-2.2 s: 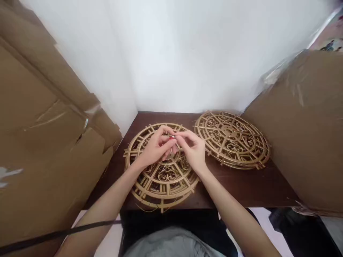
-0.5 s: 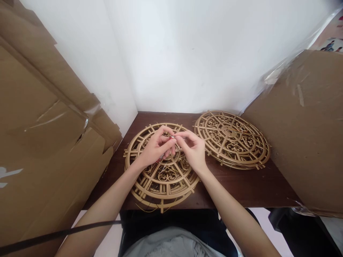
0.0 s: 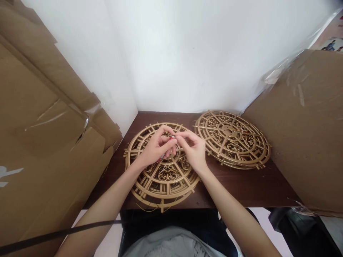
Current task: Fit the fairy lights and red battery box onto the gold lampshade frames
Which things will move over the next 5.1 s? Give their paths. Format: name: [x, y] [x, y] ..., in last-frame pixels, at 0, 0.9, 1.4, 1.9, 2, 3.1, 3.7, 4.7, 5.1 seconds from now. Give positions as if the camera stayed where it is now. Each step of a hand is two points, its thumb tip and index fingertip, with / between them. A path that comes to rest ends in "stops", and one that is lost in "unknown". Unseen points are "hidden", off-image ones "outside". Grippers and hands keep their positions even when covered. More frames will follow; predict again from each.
red cylindrical battery pack: [163, 155] [160, 156] [164, 155] [167, 145] [167, 147] [168, 149] [163, 154] [161, 152] [156, 143]
left hand: [177, 140]/[174, 137] [174, 138]/[170, 137] [175, 139]/[170, 137] [172, 138]/[172, 134] [173, 140]/[174, 135] [174, 142]/[175, 135] [175, 143]/[174, 138] [171, 136]/[167, 134] [161, 124]/[158, 124]
right hand: [178, 138]/[174, 136] [178, 137]/[173, 136] [178, 136]/[175, 136] [178, 137]/[176, 137] [177, 137]/[175, 137] [178, 138]/[175, 138] [177, 139]/[174, 138] [186, 132]/[182, 127] [188, 129]/[186, 126]

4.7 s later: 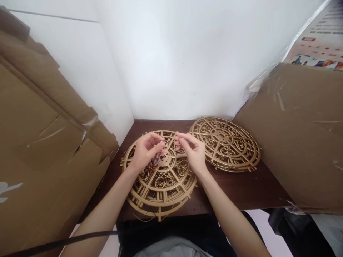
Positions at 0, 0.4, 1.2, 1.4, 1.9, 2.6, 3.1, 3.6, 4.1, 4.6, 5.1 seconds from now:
red cylindrical battery pack: [156, 159] [152, 151] [154, 139] [156, 139] [158, 139] [158, 139] [159, 140] [159, 141] stops
left hand: [165, 144]/[163, 142] [156, 133]/[153, 133] [156, 125]/[153, 128] [158, 125]/[154, 129] [157, 125]/[153, 129] [161, 127]/[156, 130] [161, 127]/[157, 131] [163, 128]/[158, 131] [162, 129]/[157, 131] [163, 129]/[157, 131] [162, 129]/[155, 132]
right hand: [180, 139]/[176, 134] [182, 137]/[180, 133] [163, 147]/[163, 147] [161, 150]/[162, 151] [164, 148]/[165, 151] [164, 152]/[156, 149] [164, 153]/[156, 150] [163, 155]/[157, 155] [163, 155]/[157, 156] [163, 155]/[158, 155] [162, 155]/[158, 158]

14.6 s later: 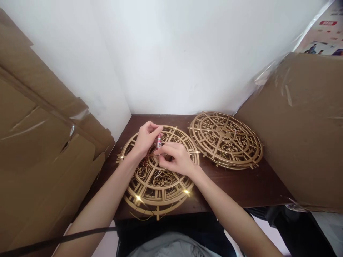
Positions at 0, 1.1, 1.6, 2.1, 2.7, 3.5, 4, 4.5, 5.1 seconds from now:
red cylindrical battery pack: [159, 141] [152, 139] [151, 144] [155, 142] [151, 155] [148, 151] stops
thin fairy light wire: hidden hidden [167, 132] [173, 128] [175, 135] [160, 125] stops
left hand: [164, 128]/[158, 130] [157, 122]/[152, 125] [164, 125]/[159, 129] [166, 127]/[169, 125] [173, 139]/[175, 142] [163, 127]/[163, 131] stops
right hand: [161, 156]/[156, 159] [165, 146]/[158, 139] [172, 136]/[168, 136] [180, 129]/[177, 128] [187, 125]/[185, 124] [160, 160]/[148, 155] [156, 162]/[152, 158] [157, 162]/[159, 162] [161, 152]/[161, 154]

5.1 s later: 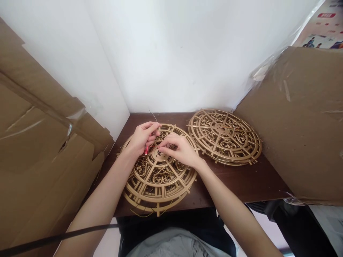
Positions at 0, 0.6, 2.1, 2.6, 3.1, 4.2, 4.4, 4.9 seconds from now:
red cylindrical battery pack: [147, 148] [147, 148] [148, 147] [147, 147] [147, 147] [152, 134] [150, 136] [147, 135]
thin fairy light wire: [158, 124] [158, 124] [165, 140] [165, 138] [166, 138] [165, 137] [165, 137] [162, 137]
left hand: [161, 124]/[162, 127] [161, 125]/[161, 127] [167, 141]/[165, 136] [168, 137]/[165, 137] [169, 135]/[166, 137] [167, 134]/[165, 135] [167, 135]/[165, 135] [164, 136]/[161, 135]
right hand: [159, 149]/[160, 151] [160, 149]/[161, 151] [162, 144]/[163, 144] [163, 141]/[162, 144] stops

